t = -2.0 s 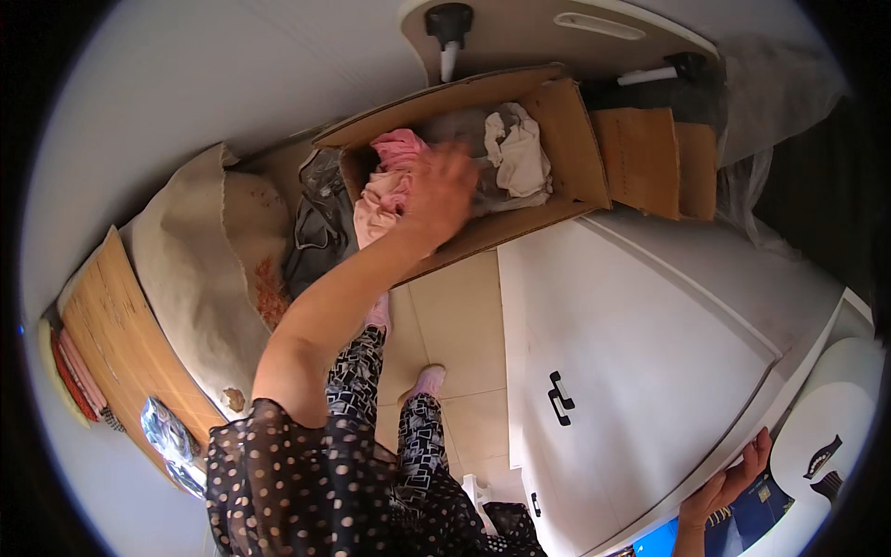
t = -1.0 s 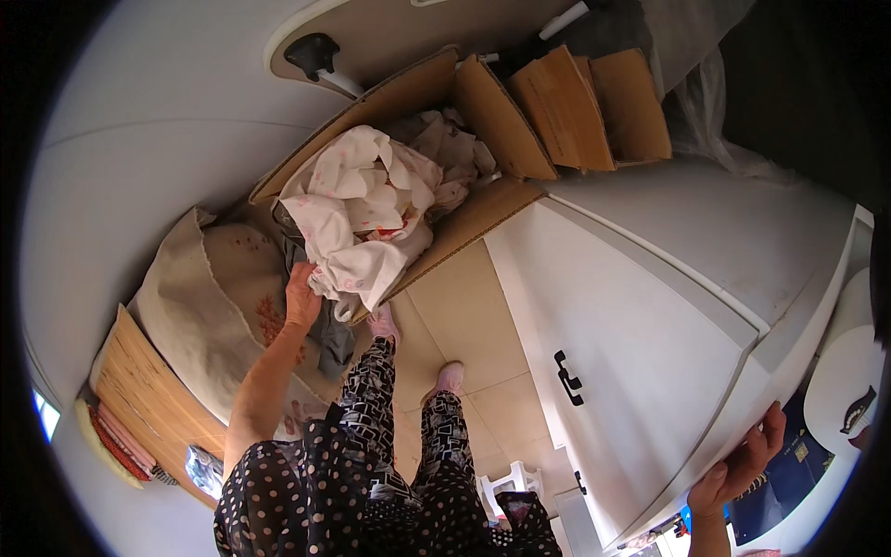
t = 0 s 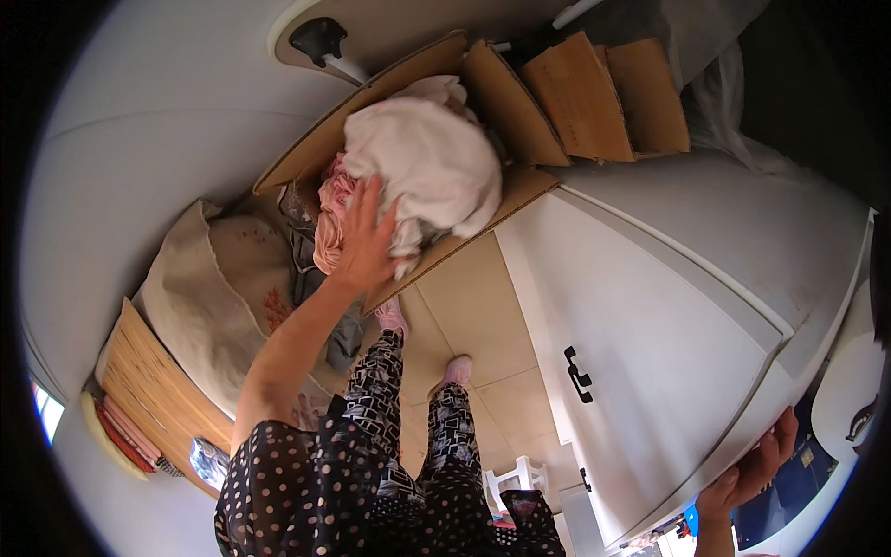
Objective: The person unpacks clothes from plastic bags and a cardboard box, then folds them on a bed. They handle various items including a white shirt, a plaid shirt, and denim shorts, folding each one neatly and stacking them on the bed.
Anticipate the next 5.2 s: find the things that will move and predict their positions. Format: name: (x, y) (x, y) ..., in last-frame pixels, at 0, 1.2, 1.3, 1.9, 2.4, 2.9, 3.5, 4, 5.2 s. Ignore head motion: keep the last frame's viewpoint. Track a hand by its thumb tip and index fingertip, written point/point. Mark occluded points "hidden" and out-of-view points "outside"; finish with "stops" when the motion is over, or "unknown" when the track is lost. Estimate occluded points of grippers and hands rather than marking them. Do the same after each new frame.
bundle of white and pink clothes: (411, 174) (429, 162) (415, 167) (390, 176) (396, 220) (321, 312) (334, 334) (330, 361) (344, 360)
white garment with orange dots: hidden hidden hidden hidden hidden (351, 175) (383, 195) (397, 255) (410, 261)
left hand: (400, 248)/(399, 194) (411, 155)/(400, 157) (385, 155)/(386, 160) (332, 168)/(353, 175) (456, 285)/(446, 274) (366, 391)/(369, 375) (322, 416)/(343, 404) (320, 445)/(337, 420) (332, 426)/(353, 410)
right hand: (737, 477)/(774, 426) (747, 464)/(778, 425) (748, 462)/(778, 420) (743, 446)/(772, 411) (737, 453)/(772, 427) (330, 269)/(344, 216) (433, 195)/(421, 158) (405, 245)/(412, 239) (437, 211)/(437, 207)

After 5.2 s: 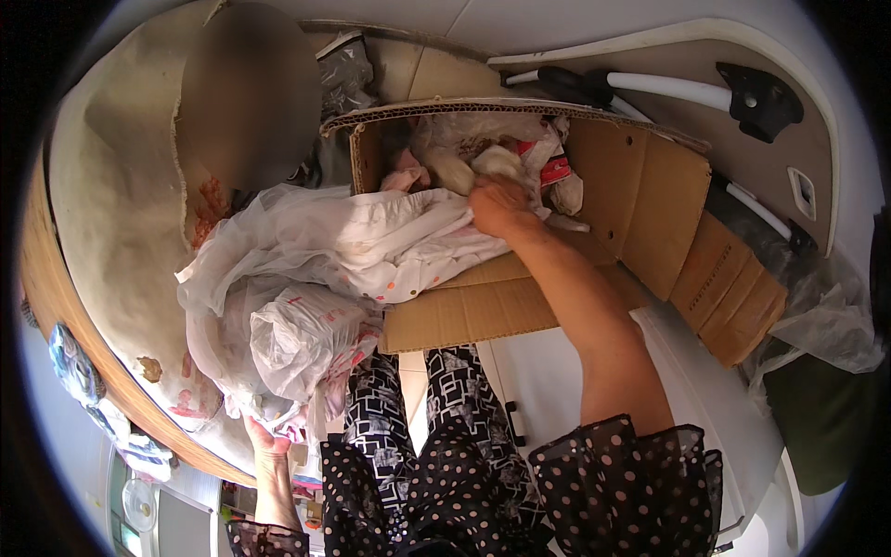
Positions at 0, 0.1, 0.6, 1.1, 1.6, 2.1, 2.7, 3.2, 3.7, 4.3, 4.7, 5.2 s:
bundle of white and pink clothes: (276, 313) (276, 313) (285, 313) (279, 304) (278, 301) (282, 297) (274, 300) (276, 293) (297, 296) (301, 304) (292, 300) (293, 295)
white garment with orange dots: (418, 244) (424, 245) (445, 246) (432, 245) (438, 250) (442, 246) (415, 230) (445, 240) (445, 230) (451, 247) (456, 249) (426, 244)
crumpled plastic bag of small items: (466, 136) (466, 136) (466, 136) (466, 145) (480, 154) (454, 160) (385, 146) (480, 150) (465, 126) (567, 139) (582, 148) (562, 153)
left hand: (236, 394)/(262, 377) (238, 391)/(265, 377) (254, 391)/(277, 379) (250, 390)/(270, 375) (243, 385)/(264, 371) (249, 384)/(273, 368) (241, 369)/(265, 353) (244, 375)/(267, 360) (274, 383)/(291, 370) (266, 386)/(281, 377) (255, 387)/(271, 377) (267, 386)/(284, 378)
right hand: (485, 215)/(484, 209) (511, 236)/(514, 230) (552, 249)/(554, 227) (462, 168)/(481, 162) (504, 189)/(514, 175) (465, 203)/(462, 192) (374, 207)/(371, 200) (530, 191)/(538, 180) (419, 166)/(403, 149) (521, 178)/(511, 168) (542, 195)/(535, 183) (450, 157)/(447, 146)

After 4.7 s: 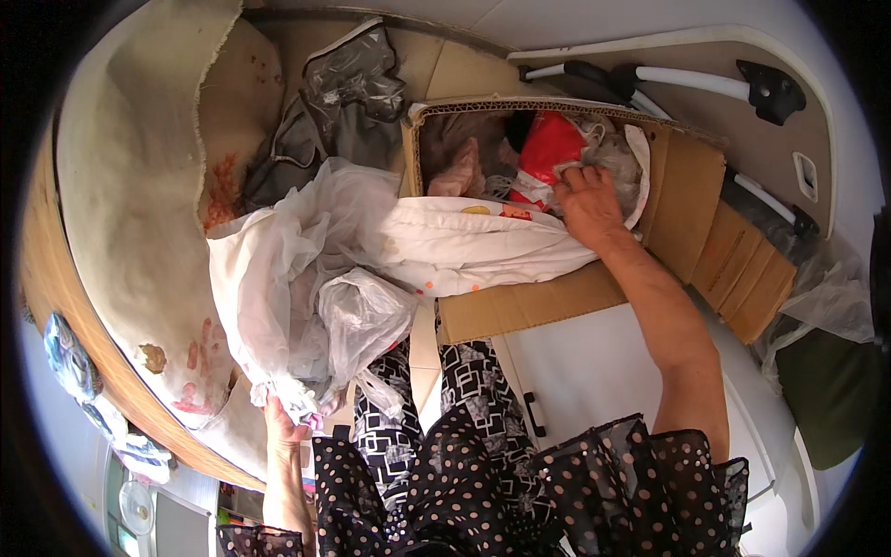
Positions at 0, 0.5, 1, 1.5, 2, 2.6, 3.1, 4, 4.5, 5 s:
bundle of white and pink clothes: (309, 292) (310, 288) (307, 290) (313, 289) (307, 299) (306, 322) (694, 345) (513, 169) (510, 166) (567, 143)
white garment with orange dots: (487, 248) (458, 242) (458, 242) (469, 247) (465, 241) (474, 232) hidden hidden hidden hidden
crumpled plastic bag of small items: (613, 160) (592, 162) (592, 162) (592, 162) (592, 162) (592, 162) hidden hidden hidden hidden
pink item in clear wrapping: hidden hidden (484, 149) (520, 198) (523, 188) (514, 151) hidden hidden hidden hidden
left hand: (269, 384)/(283, 373) (281, 383)/(298, 374) (271, 394)/(286, 377) (277, 384)/(296, 378) (269, 397)/(284, 382) (245, 415)/(275, 396) (640, 414)/(636, 371) (438, 333)/(417, 292) (380, 349)/(375, 331) (320, 225)/(298, 202)
right hand: (571, 201)/(564, 189) (480, 157)/(476, 146) (504, 172)/(490, 156) (570, 229)/(564, 225) (569, 229)/(557, 215) (573, 259)/(582, 226) (613, 258)/(633, 242) (530, 175)/(540, 143) (534, 196)/(553, 143) (533, 142)/(536, 134)

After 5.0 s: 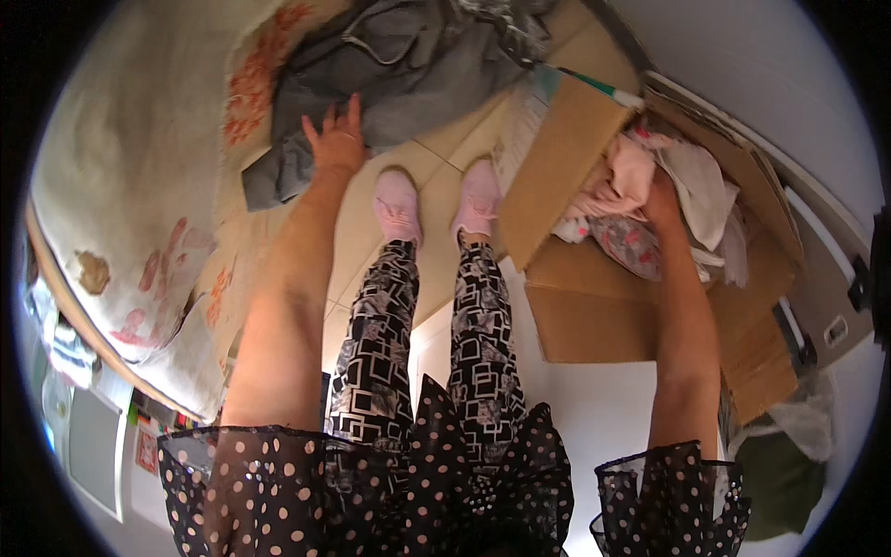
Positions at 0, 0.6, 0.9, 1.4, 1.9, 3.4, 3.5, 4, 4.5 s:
bundle of white and pink clothes: (661, 195) (693, 223) (693, 223) (693, 223) hidden hidden hidden hidden hidden
gray fabric cover with clear panel: (383, 84) (371, 421) (333, 509) (341, 507) (743, 387) (725, 276) (730, 282) hidden hidden
left hand: (362, 151)/(349, 114) (254, 449)/(273, 390) (281, 486)/(292, 459) (225, 469)/(269, 409) (742, 285)/(713, 208) (318, 430)/(313, 408) (318, 442)/(313, 420) (303, 465)/(303, 450) (314, 478)/(314, 469)
right hand: (628, 175)/(629, 167) (385, 516)/(384, 371) (383, 554)/(343, 455) outside (785, 378)/(822, 329) (707, 329)/(724, 302) (684, 351)/(693, 323) (537, 381)/(552, 345) unknown

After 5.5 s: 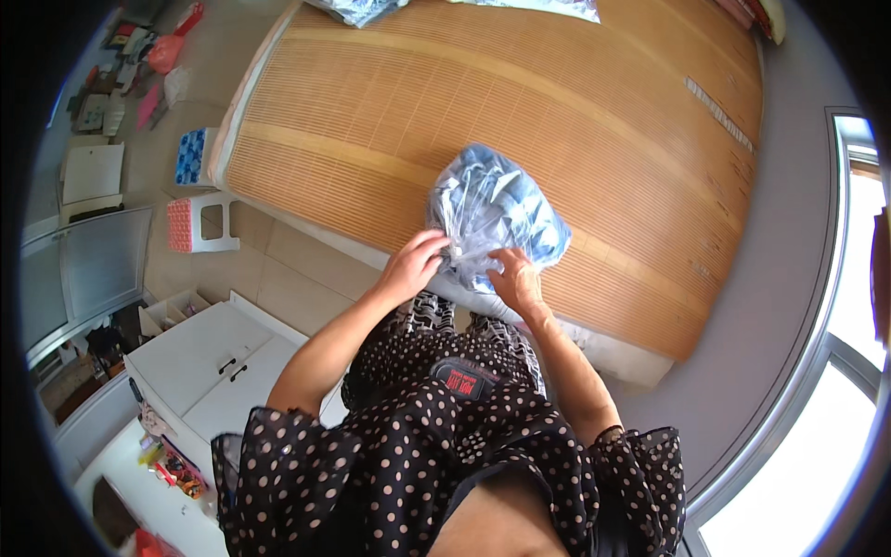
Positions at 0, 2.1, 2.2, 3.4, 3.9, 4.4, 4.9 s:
clear plastic bag with handles: (494, 220) (475, 213) (474, 213) (467, 185) (582, 180) (566, 208) (618, 278)
stack of plaid and denim clothes: hidden hidden hidden (461, 214) (500, 215) (546, 253) (532, 227)
light gray garment: hidden hidden hidden hidden (453, 193) (473, 251) (440, 232)
left hand: (434, 260)/(443, 243) (431, 267)/(441, 256) (432, 266)/(439, 256) (410, 170)/(409, 177) (445, 188)/(442, 150) (470, 205)/(489, 213) (393, 197)/(398, 176)
right hand: (490, 269)/(493, 257) (521, 260)/(549, 254) (531, 256)/(556, 252) (522, 173)/(514, 176) (667, 191)/(661, 191) (611, 200)/(641, 182) (669, 248)/(669, 250)

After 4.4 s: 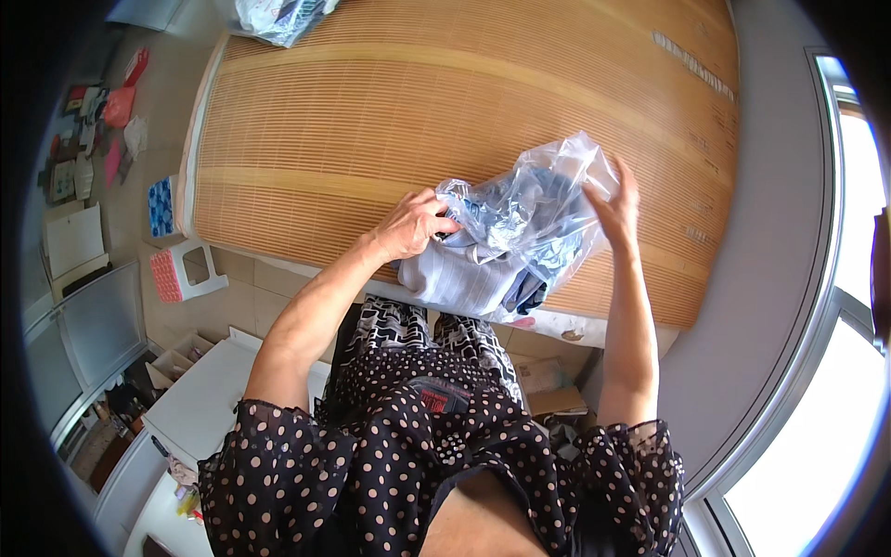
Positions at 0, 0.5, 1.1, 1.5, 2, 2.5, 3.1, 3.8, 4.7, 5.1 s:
clear plastic bag with handles: (543, 202) (608, 257) (650, 273) stops
stack of plaid and denim clothes: (529, 251) (511, 226) (471, 170) stops
light gray garment: (452, 272) (417, 253) (383, 201) (380, 177) (381, 173) (319, 187) (314, 188) (287, 195) (260, 198) (251, 199)
left hand: (441, 224)/(462, 229) (363, 226)/(363, 205) (334, 223)/(326, 214) (321, 214)/(309, 203) (347, 228)/(346, 219) (254, 218)/(279, 213) (250, 215)/(235, 207) (205, 221)/(203, 213) (197, 192)/(197, 183) (179, 222)/(178, 226)
right hand: (588, 190)/(618, 165) (657, 222)/(657, 223) (603, 259)/(613, 246) (445, 227)/(453, 210) (413, 206)/(436, 196) (295, 279)/(280, 250) (413, 263)/(418, 251) (367, 246)/(374, 233) (353, 242)/(360, 247) (363, 204)/(378, 202)

